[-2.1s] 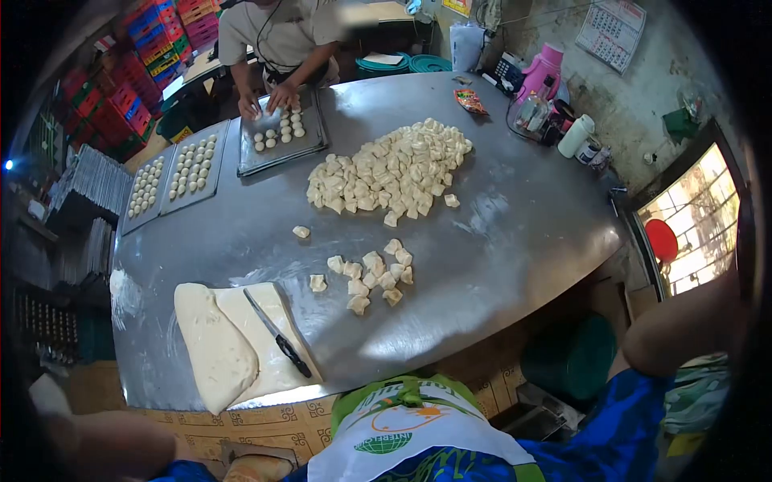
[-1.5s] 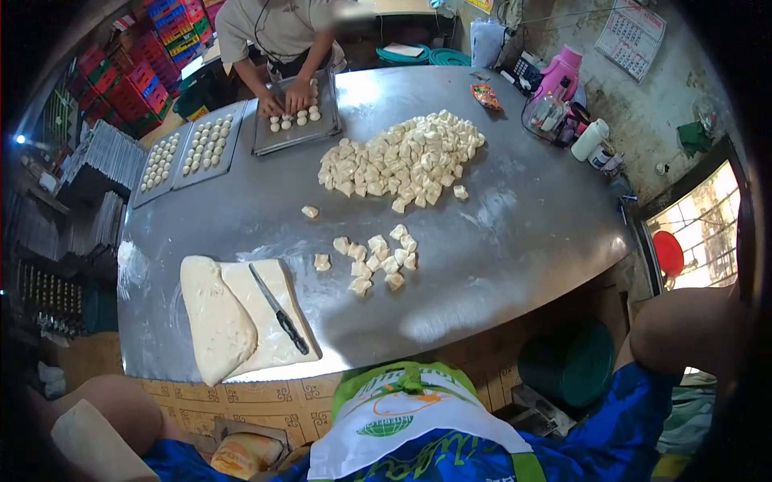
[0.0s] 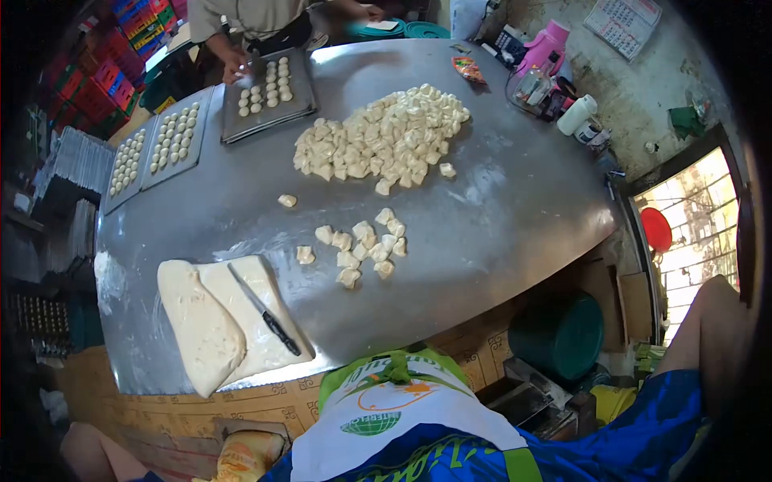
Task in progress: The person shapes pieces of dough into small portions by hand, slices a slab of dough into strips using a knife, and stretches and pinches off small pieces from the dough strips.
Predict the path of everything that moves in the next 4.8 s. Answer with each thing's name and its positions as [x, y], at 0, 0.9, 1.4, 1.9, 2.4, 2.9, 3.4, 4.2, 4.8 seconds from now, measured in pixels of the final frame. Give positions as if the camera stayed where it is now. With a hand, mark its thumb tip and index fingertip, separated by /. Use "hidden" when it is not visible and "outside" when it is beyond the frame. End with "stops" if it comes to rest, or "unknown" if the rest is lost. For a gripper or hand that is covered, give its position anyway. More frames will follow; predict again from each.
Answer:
short length of dough: hidden outside [183, 357] [335, 280] [379, 274] [342, 291] [364, 302] hidden hidden
bunch of small dough pieces: [363, 246] [363, 246] [363, 246] [363, 246] [363, 246] [363, 246] [363, 246] [360, 246] [355, 147]
right hand: [642, 100]/[633, 82] [646, 84]/[638, 73] [655, 83]/[647, 77] [679, 155]/[664, 122] [374, 276]/[374, 259] [379, 263]/[377, 256] [374, 263]/[374, 249] [394, 270]/[396, 234] [371, 149]/[384, 110]

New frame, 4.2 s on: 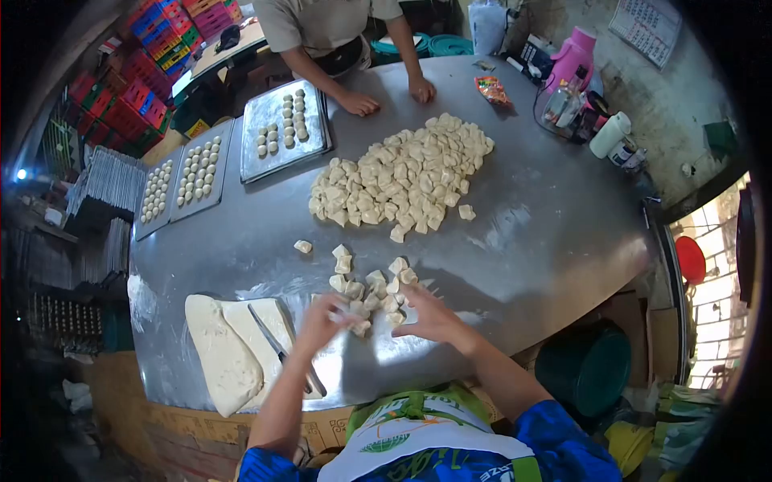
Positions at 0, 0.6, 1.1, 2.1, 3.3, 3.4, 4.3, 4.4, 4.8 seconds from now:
black-handled knife: [275, 345] [275, 345] [275, 345] [285, 390] [226, 357] [214, 314] [250, 347] [269, 392] [259, 353]
bunch of small dough pieces: [374, 293] [368, 191] hidden hidden hidden hidden hidden hidden hidden
left hand: [355, 322]/[347, 309] [345, 222]/[338, 195] [254, 353]/[251, 338] [206, 379]/[204, 371] [197, 337]/[193, 333] [196, 334]/[193, 330] stops
right hand: [398, 328]/[403, 289] [378, 203]/[389, 160] [374, 262]/[378, 244] [302, 408]/[308, 403] [239, 371]/[240, 349] [226, 325]/[229, 308] [258, 364]/[257, 341] [278, 414]/[274, 392] [267, 371]/[262, 347]

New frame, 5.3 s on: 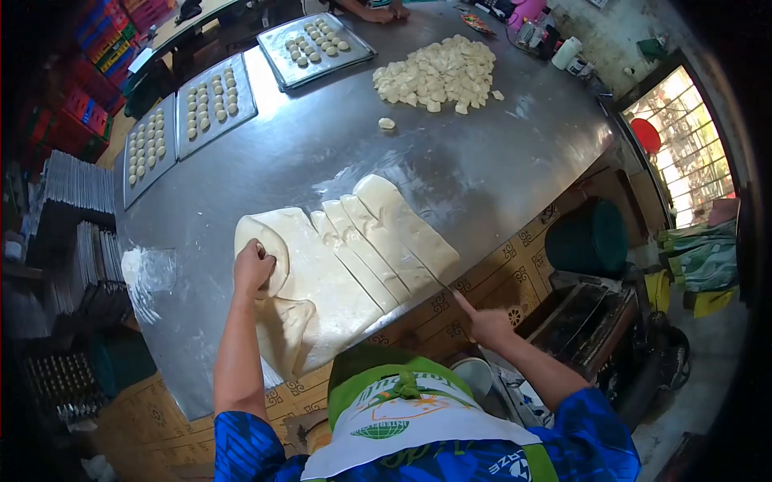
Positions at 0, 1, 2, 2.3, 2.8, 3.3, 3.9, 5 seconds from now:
black-handled knife: [449, 289] [489, 315] [323, 273] stops
large dough slab: [320, 280] [311, 285] [289, 288] stops
long dough strip: [352, 260] [352, 260] [361, 273] [414, 298] [525, 183] [554, 149] [530, 157] [500, 186]
left hand: [267, 259]/[261, 258] [273, 262]/[264, 258] [336, 291]/[325, 267] [387, 285]/[379, 253] [485, 204]/[486, 178] [563, 162]/[557, 135] [541, 152]/[540, 137] [515, 185]/[517, 172]
right hand: [476, 323]/[461, 296] [502, 337]/[493, 313] [327, 243]/[323, 227] [466, 259]/[483, 240] [578, 162]/[583, 149] [577, 140]/[575, 136] [548, 145]/[548, 133] [510, 162]/[513, 149]

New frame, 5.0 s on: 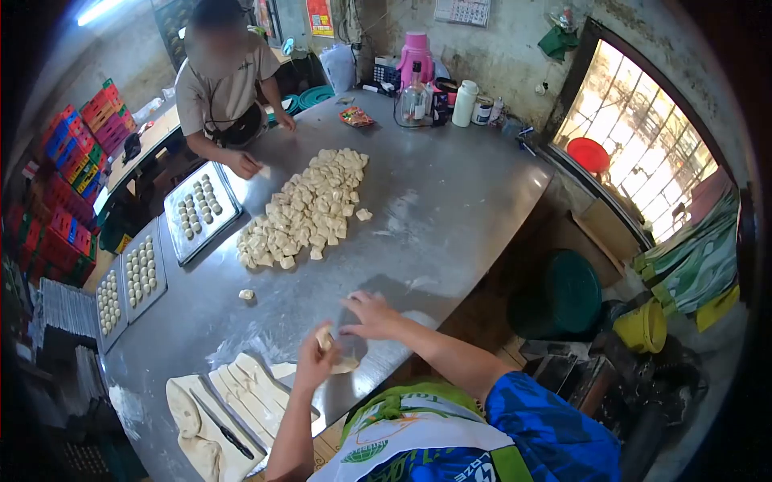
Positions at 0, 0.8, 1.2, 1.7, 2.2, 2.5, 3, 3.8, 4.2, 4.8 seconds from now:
left hand: [336, 356]/[340, 340] [331, 330]/[328, 310] [339, 362]/[345, 336] [331, 359]/[334, 340] [318, 349]/[323, 345] [325, 356]/[328, 344] [326, 355]/[327, 344] [317, 353]/[312, 332] [323, 357]/[320, 339] [334, 344]/[339, 343]
right hand: [344, 322]/[349, 302] [334, 345]/[333, 332] [340, 325]/[346, 318] [325, 328]/[336, 324] [317, 349]/[313, 331] [335, 322]/[340, 306] [326, 332]/[326, 320] [323, 326]/[325, 317] [322, 331]/[329, 319] [320, 331]/[324, 323]

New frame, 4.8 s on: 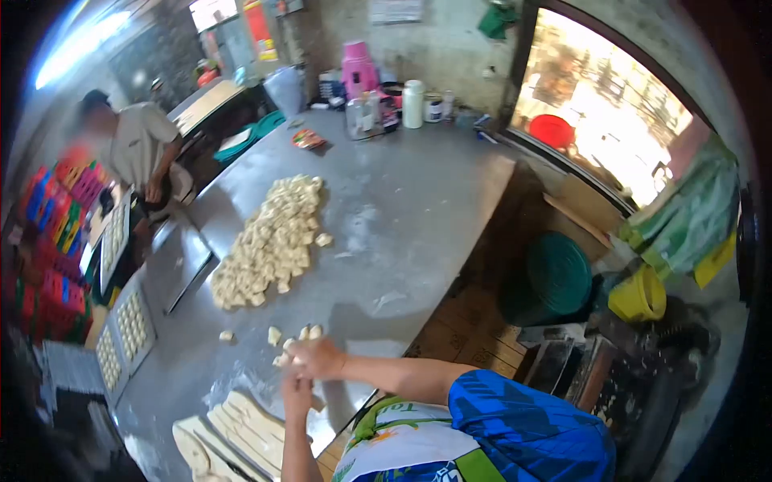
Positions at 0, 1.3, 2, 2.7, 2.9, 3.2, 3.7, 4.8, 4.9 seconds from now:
long dough strip: [304, 388] [291, 364] [297, 370] hidden hidden hidden hidden hidden hidden
bunch of small dough pieces: [291, 342] [291, 342] [291, 342] [235, 272] hidden hidden hidden hidden hidden
long dough strip: [262, 416] [262, 416] [262, 416] [262, 416] [262, 416] [262, 416] [273, 429] [269, 391] [259, 379]
left hand: [305, 375]/[310, 373] [300, 379]/[302, 369] [304, 387]/[307, 379] [248, 303]/[228, 284] [232, 336]/[240, 329] [277, 437]/[275, 420] [274, 436]/[250, 423] [280, 377]/[277, 368] [253, 369]/[245, 357]
right hand: [290, 365]/[294, 356] [287, 361]/[283, 348] [304, 362]/[300, 344] [257, 277]/[245, 249] [250, 313]/[240, 292] [238, 394]/[242, 389] [275, 431]/[267, 417] [239, 384]/[241, 382] [234, 362]/[229, 356]

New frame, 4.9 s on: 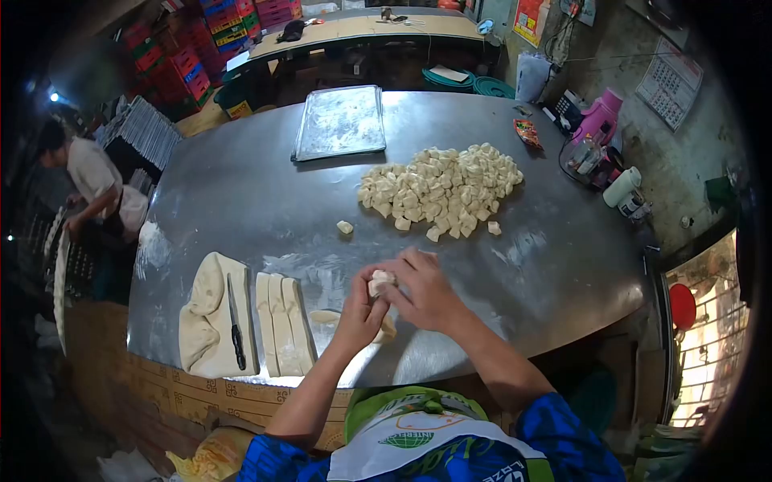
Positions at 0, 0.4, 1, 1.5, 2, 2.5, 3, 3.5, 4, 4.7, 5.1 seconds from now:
long dough strip: [376, 307] [401, 315] [374, 326] [357, 326] [361, 333] [365, 327] [361, 328] [346, 323] [352, 323] [339, 320] [346, 326]
left hand: [384, 296]/[385, 279] [419, 326]/[421, 317] [394, 321]/[402, 294] [395, 314]/[399, 295] [406, 335]/[419, 313] [394, 335]/[403, 323] [399, 322]/[406, 313] [381, 313]/[387, 298] [388, 318]/[387, 287] [370, 319]/[374, 297] [371, 327]/[380, 301]
right hand: [383, 281]/[383, 271] [415, 318]/[415, 302] [400, 323]/[397, 313] [402, 314]/[404, 309] [415, 302]/[414, 292] [415, 313]/[416, 298] [398, 306]/[401, 301] [378, 316]/[381, 311] [388, 322]/[384, 303] [372, 327]/[372, 316] [394, 304]/[394, 295]

